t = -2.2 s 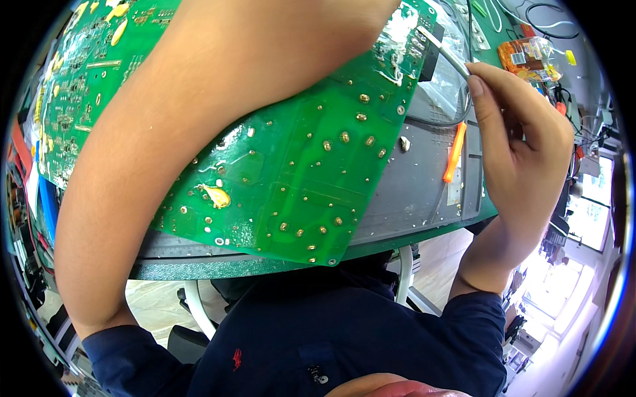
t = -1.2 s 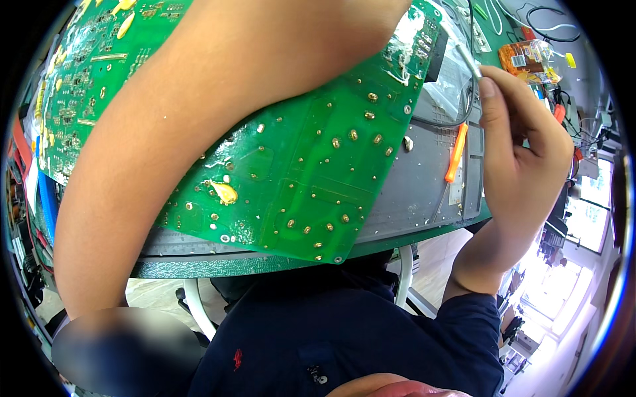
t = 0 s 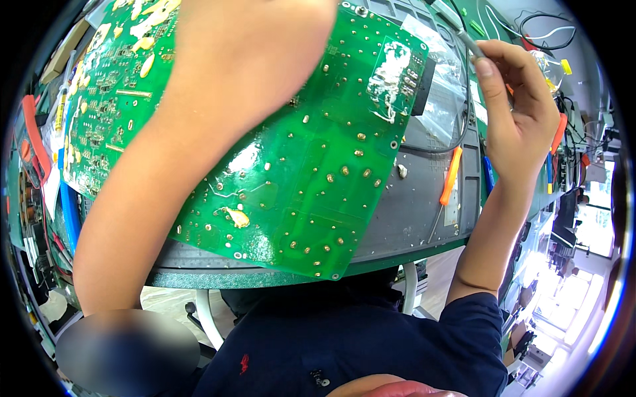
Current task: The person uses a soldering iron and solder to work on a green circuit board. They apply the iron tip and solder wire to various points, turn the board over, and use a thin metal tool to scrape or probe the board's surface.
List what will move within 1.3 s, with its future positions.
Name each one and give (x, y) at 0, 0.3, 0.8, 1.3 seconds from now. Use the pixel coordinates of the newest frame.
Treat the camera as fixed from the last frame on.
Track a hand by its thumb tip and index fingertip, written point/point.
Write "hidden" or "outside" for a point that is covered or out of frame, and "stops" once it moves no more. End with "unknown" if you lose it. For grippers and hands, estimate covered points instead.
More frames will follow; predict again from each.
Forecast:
silver metal craft knife: (470, 44) (466, 58) (520, 87) (505, 78)
large green circuit board: (256, 134) (262, 130) (281, 127) (284, 131)
left hand: outside outside outside (370, 2)/outside
right hand: (481, 62)/(478, 47) (479, 75)/(477, 59) (533, 89)/(520, 52) (528, 87)/(487, 54)

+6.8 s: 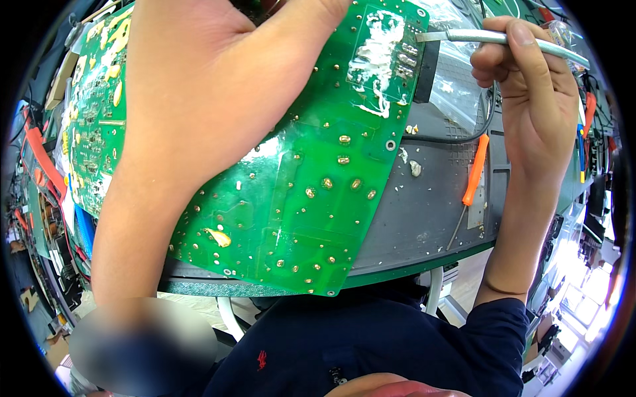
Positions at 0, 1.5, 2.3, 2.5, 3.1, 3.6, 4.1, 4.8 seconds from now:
silver metal craft knife: (507, 39) (501, 48) (524, 31) (529, 24) (497, 53) (494, 43) (496, 45) (506, 42)
large green circuit board: (253, 154) (205, 101) (205, 101) (205, 101) (220, 126) (230, 136) (231, 139) (225, 135)
thin solder wire: hidden outside outside outside (319, 8) (314, 5) stops
left hand: outside outside outside outside (335, 9)/(349, 0) (328, 5)/outside stops
right hand: (524, 38)/(484, 20) (506, 41)/(484, 37) (495, 11)/outside (527, 9)/outside (513, 37)/(484, 33) (511, 29)/(480, 29) (518, 27)/(498, 32) (529, 27)/(508, 27)

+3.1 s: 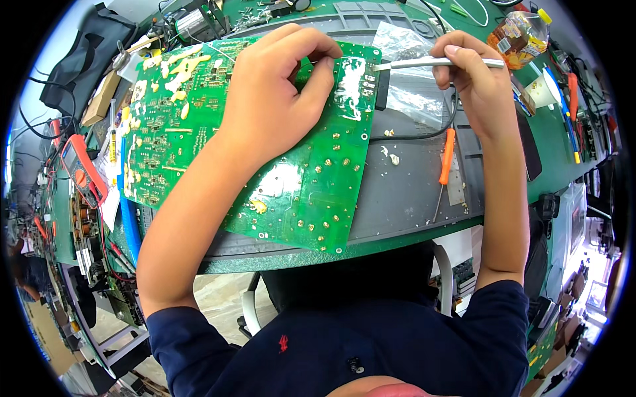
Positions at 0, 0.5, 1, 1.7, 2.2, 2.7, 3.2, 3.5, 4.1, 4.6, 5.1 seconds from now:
silver metal craft knife: (441, 63) (442, 55) (442, 57) (450, 51) (443, 55) (440, 56) (440, 55) (428, 62) (436, 53) (448, 52) (438, 53)
large green circuit board: (253, 144) (262, 151) stops
left hand: (325, 60)/(332, 53) (321, 58)/(326, 51) (320, 59)/(325, 53) (321, 60)/(326, 51) (332, 70)/(344, 63) (325, 68)/(334, 59) (330, 69)/(338, 60) (331, 67)/(343, 55) (315, 66)/(329, 52) (323, 68)/(339, 54) (316, 71)/(332, 55)
right hand: (449, 46)/(430, 50) (451, 39)/(431, 47) (456, 36)/(441, 46) (466, 31)/(449, 39) (460, 39)/(447, 52) (455, 35)/(445, 49) (454, 33)/(440, 44) (449, 33)/(436, 47) (448, 33)/(435, 46) (457, 33)/(445, 45) (453, 32)/(441, 46)

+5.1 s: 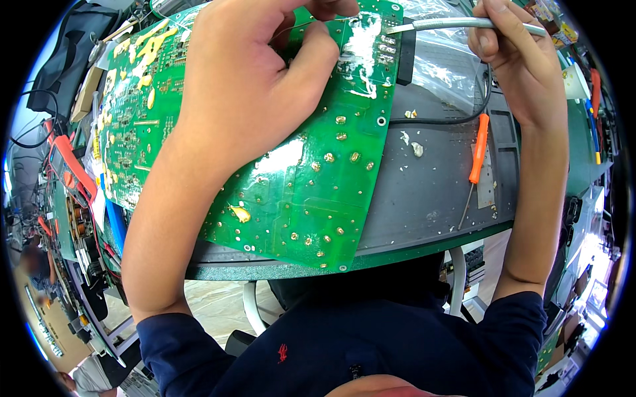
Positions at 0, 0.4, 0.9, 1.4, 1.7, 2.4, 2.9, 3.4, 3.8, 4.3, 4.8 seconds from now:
right hand: outside/(476, 13) (493, 0)/(477, 11) outside/(481, 12) (494, 1)/(480, 15) outside/(482, 12) (492, 3)/(477, 16) outside/(478, 12) (495, 1)/(476, 14) (502, 7)/(474, 15) (504, 6)/(476, 13) (508, 8)/(479, 13)

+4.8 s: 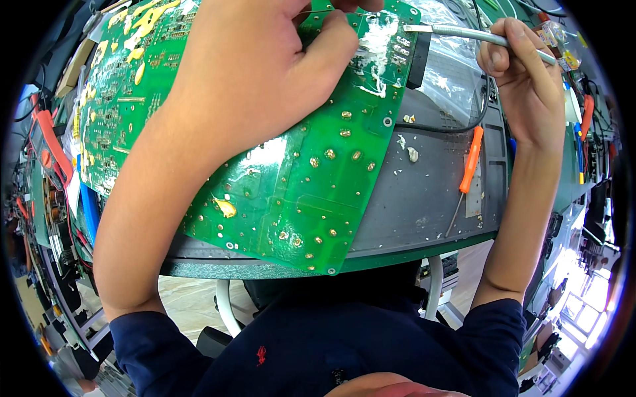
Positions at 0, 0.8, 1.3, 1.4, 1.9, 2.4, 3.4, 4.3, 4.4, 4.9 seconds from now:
silver metal craft knife: (486, 37) (488, 43) (485, 44) (492, 37) (503, 30) (477, 21) outside outside (478, 0) outside
large green circuit board: (246, 128) (245, 128) (243, 129) (241, 130) (230, 118) (195, 91) (201, 109) stops
thin solder wire: (319, 11) (317, 11) (315, 14) (312, 14) outside (206, 3) hidden hidden hidden hidden
left hand: (328, 19)/(362, 3) (330, 18)/outside (325, 21)/(355, 4) (321, 22)/(351, 5) (360, 54)/(381, 21) (398, 151)/(393, 52) (439, 44)/outside (120, 221)/(129, 221) (130, 208)/(108, 206) (172, 175)/(136, 153)
right hand: (517, 31)/(487, 30) (520, 33)/(491, 34) (516, 30)/(492, 40) (518, 27)/(496, 37) (524, 24)/(483, 9) (488, 1)/(454, 3) outside outside outside outside

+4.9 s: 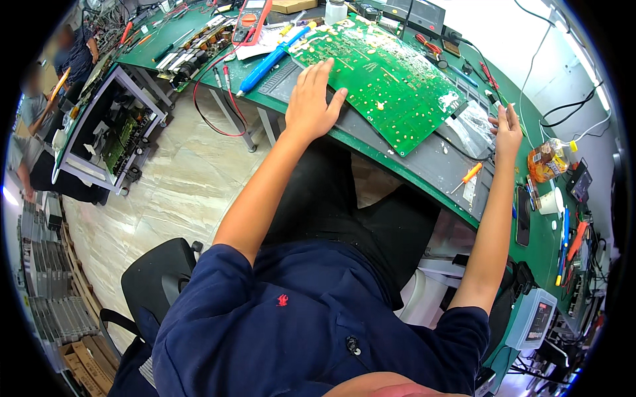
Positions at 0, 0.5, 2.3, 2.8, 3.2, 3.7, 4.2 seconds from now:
silver metal craft knife: (507, 114) (503, 114) (496, 123) (490, 119) (491, 109) (493, 109) (489, 114)
right hand: (502, 106)/(507, 103) (497, 105)/(499, 103) (517, 110)/(505, 105) (490, 107)/(482, 107) (482, 111)/(482, 110) (488, 116)/(493, 104) (489, 115)/(489, 104)

